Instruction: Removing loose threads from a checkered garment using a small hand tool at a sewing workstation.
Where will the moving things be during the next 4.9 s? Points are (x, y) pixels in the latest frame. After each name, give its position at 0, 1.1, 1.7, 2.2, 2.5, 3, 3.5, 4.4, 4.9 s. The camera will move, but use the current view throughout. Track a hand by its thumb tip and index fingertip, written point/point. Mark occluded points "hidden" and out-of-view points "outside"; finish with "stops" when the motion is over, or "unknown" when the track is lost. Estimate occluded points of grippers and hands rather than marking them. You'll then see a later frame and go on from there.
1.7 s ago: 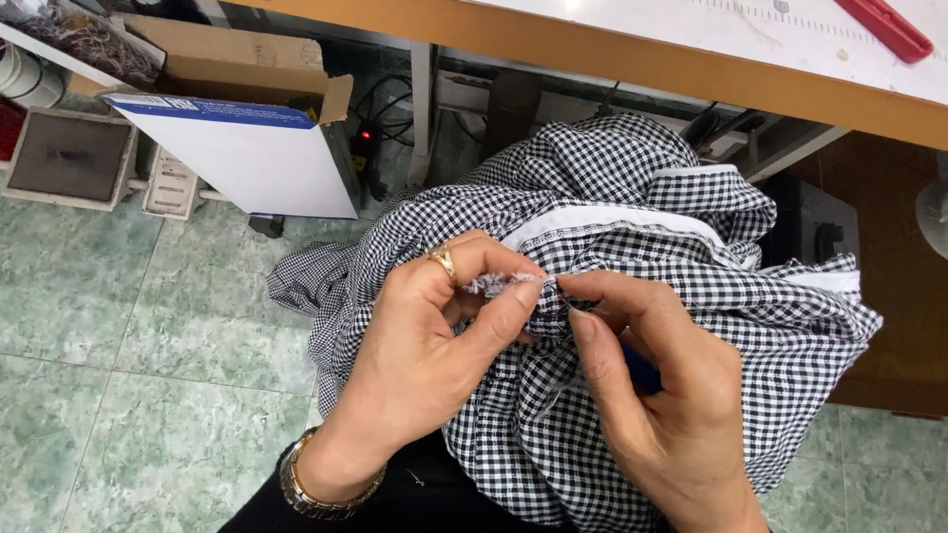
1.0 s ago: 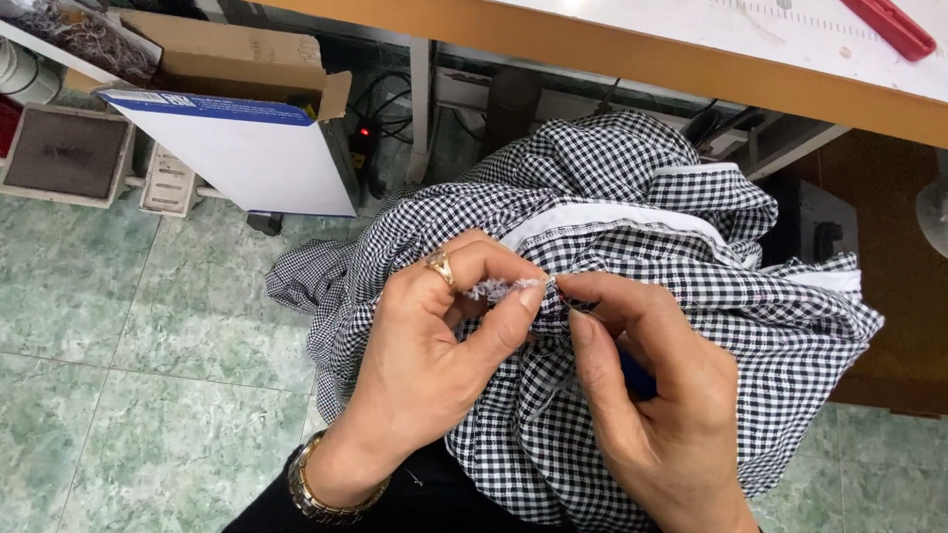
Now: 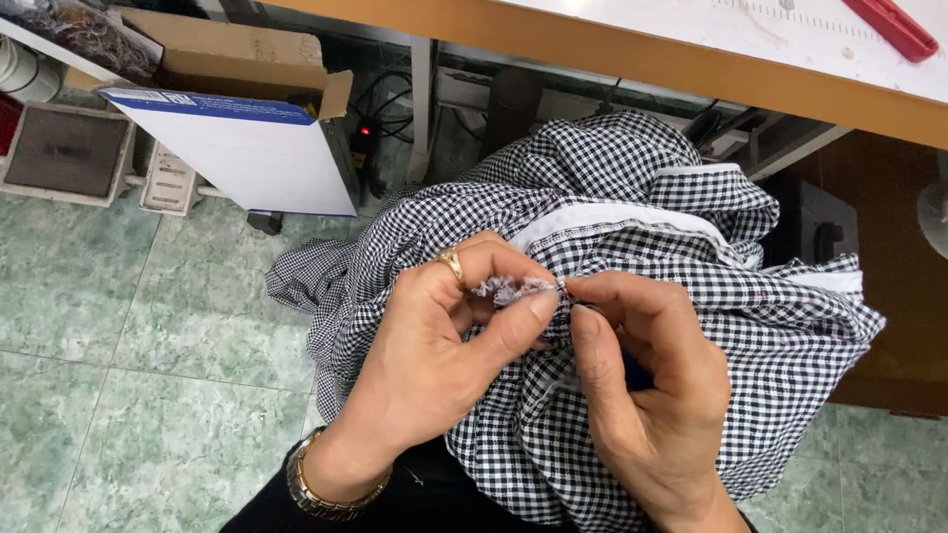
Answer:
black-and-white checkered garment: (570, 318) (571, 326) (573, 328) (576, 327) (579, 324) (572, 329) (553, 329) stops
blue-handled seam ripper: (631, 364) (719, 302) (675, 335) (715, 302) (676, 306) (728, 294) (679, 364) (637, 366) (634, 361)
left hand: (550, 299)/(553, 295) (552, 306)/(553, 305) (559, 309)/(561, 292) (564, 320)/(544, 259) (565, 317)/(559, 292) (541, 288)/(541, 287) (500, 262)/(496, 284) (523, 298)/(528, 289) (523, 293)/(527, 290)
right hand: (584, 320)/(585, 284) (673, 281)/(675, 286) (597, 309)/(605, 273) (622, 266)/(639, 281) (609, 280)/(620, 303) (660, 251)/(642, 211) (620, 306)/(587, 281) (568, 324)/(553, 281) (569, 317)/(551, 282)

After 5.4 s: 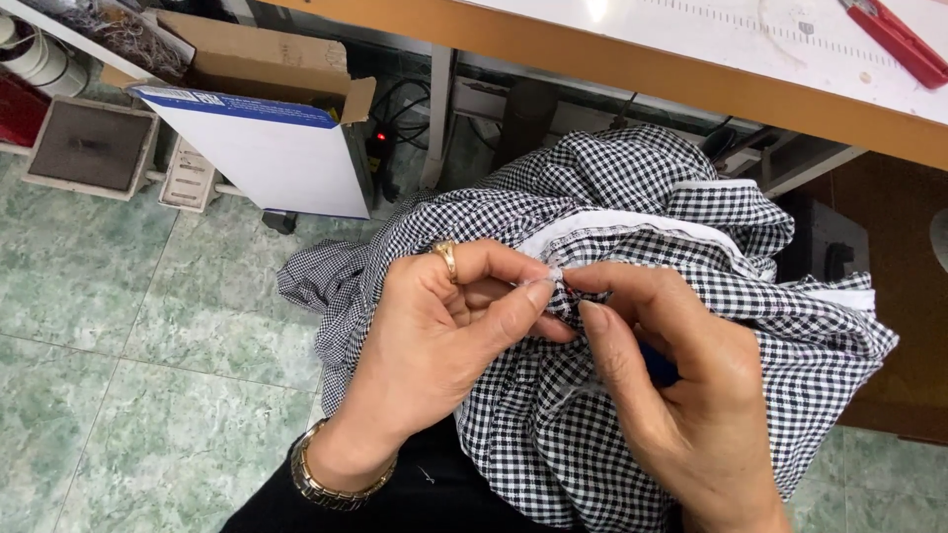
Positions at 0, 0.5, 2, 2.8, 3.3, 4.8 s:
blue-handled seam ripper: (652, 360) (650, 362) (665, 369) (703, 314) (726, 278) (699, 297)
tuft of pale loose threads: hidden hidden hidden (616, 272) (614, 284) (608, 292)
left hand: (551, 292)/(555, 289) (550, 293)/(553, 295) (563, 287)/(563, 291) (569, 303)/(565, 309) stops
right hand: (591, 314)/(574, 281) (590, 316)/(579, 284) (601, 317)/(582, 280) (722, 242)/(708, 226) (666, 240)/(671, 247) (627, 266)/(637, 280)

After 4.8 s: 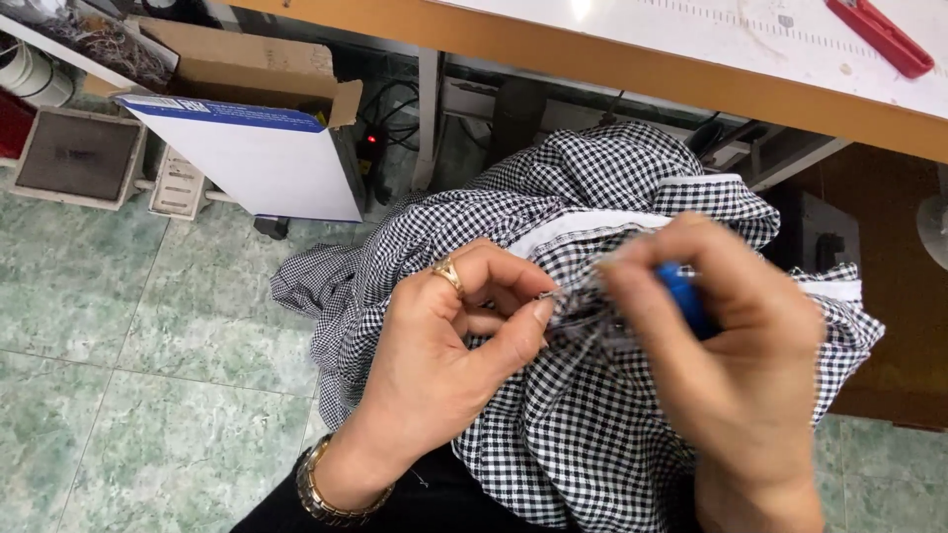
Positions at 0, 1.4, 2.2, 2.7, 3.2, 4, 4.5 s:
black-and-white checkered garment: (575, 323) (574, 325) (622, 315) stops
blue-handled seam ripper: (678, 293) (681, 307) (712, 250) (776, 223) (704, 251) (710, 278) (713, 293)
tuft of pale loose threads: (590, 290) (593, 294) (638, 225) (649, 200) (592, 248) (591, 221) (524, 247)
left hand: (549, 309)/(552, 302) (548, 298)/(555, 278) (659, 370)/(644, 188) (607, 195)/(618, 196) (647, 274)/(681, 218) (606, 262)/(627, 204) (527, 201)/(562, 207)
right hand: (607, 264)/(618, 278) (582, 330)/(600, 256) (617, 245)/(635, 249) (713, 201)/(656, 198) (620, 249)/(592, 257) (659, 258)/(593, 228) (657, 273)/(629, 263)

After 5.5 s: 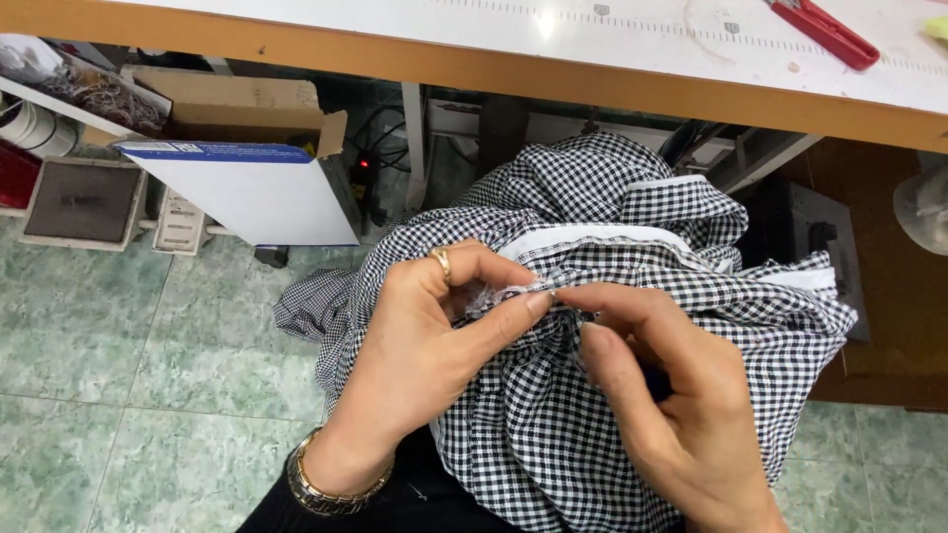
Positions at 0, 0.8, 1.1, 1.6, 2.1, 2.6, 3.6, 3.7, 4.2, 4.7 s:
black-and-white checkered garment: (563, 329) (558, 331) (556, 331) (555, 333) (553, 334) (561, 336) (551, 346) (551, 340) (549, 336) (542, 343)
blue-handled seam ripper: (647, 373) (631, 367) (628, 367) (625, 369) (623, 369) (644, 378) (633, 325) (626, 323) (642, 332) (592, 377)
left hand: (542, 294)/(537, 293) (537, 300)/(542, 291) (536, 304)/(539, 292) (538, 309)/(541, 297) (540, 312)/(542, 301) (554, 320)/(561, 313) (539, 311)/(549, 308) (537, 310)/(548, 306) (538, 309)/(544, 304) (515, 326)/(537, 323)
right hand: (592, 336)/(568, 298) (574, 338)/(567, 294) (573, 335)/(564, 294) (572, 335)/(570, 294) (572, 337)/(570, 296) (599, 336)/(585, 304) (545, 328)/(554, 260) (549, 303)/(551, 291) (575, 311)/(597, 320) (561, 355)/(565, 354)

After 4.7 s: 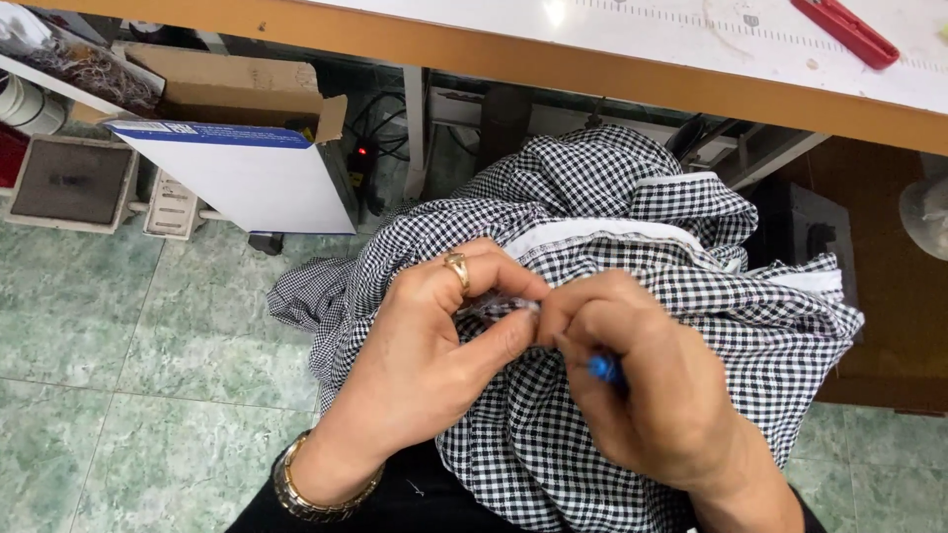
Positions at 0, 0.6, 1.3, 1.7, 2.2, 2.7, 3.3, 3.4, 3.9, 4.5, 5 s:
blue-handled seam ripper: (604, 369) (677, 327) (648, 373) (643, 378) (643, 376) (639, 377) (639, 368) (641, 365) (656, 351) (640, 382) (638, 381)
left hand: (526, 315)/(548, 313) (540, 307)/(547, 306) (530, 297)/(543, 301) (532, 299)/(542, 305) (531, 299)/(545, 308) (534, 300)/(543, 312) (550, 318)/(554, 313) (542, 312)/(551, 314) stops
right hand: (572, 346)/(578, 345) (606, 309)/(604, 277) (591, 339)/(567, 291) (582, 339)/(562, 294) (582, 337)/(560, 293) (582, 338)/(561, 297) (586, 323)/(563, 295) (617, 327)/(580, 306) (614, 323)/(607, 301) (581, 344)/(569, 296) (581, 343)/(567, 297)

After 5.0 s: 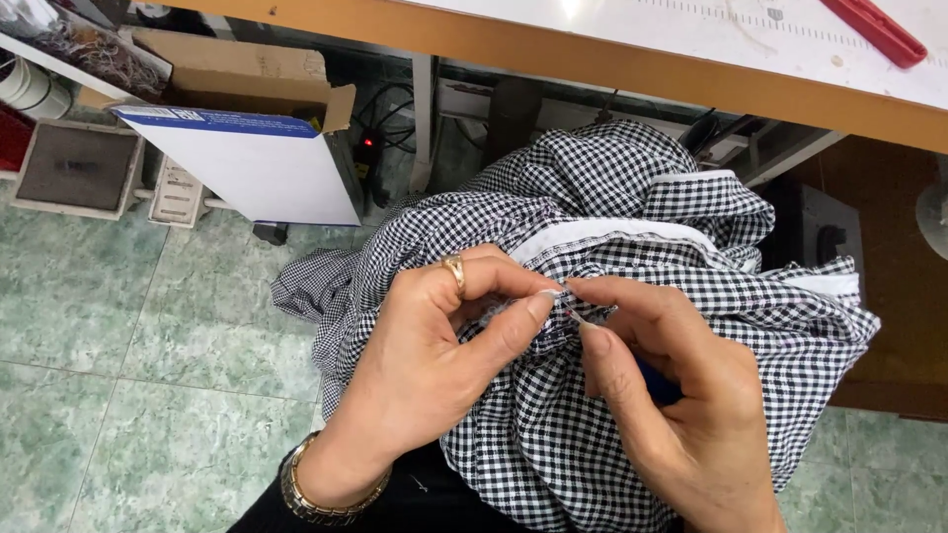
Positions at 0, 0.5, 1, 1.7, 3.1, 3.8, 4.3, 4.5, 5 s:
black-and-white checkered garment: (567, 324) (566, 323) (565, 324) (568, 325) (624, 325) (604, 306) stops
blue-handled seam ripper: (649, 376) (647, 374) (647, 377) hidden (690, 331) (676, 359) stops
left hand: (546, 300)/(564, 300) (546, 302)/(562, 304) (548, 303)/(564, 304) (553, 305)/(570, 306) (601, 264)/(587, 267) (567, 276)/(568, 275) (556, 279)/(564, 283) stops
right hand: (590, 337)/(578, 289) (588, 335)/(579, 290) (591, 330)/(580, 292) (649, 313)/(631, 273) (626, 316)/(635, 301) (611, 315)/(592, 264) (605, 314)/(584, 271) stops

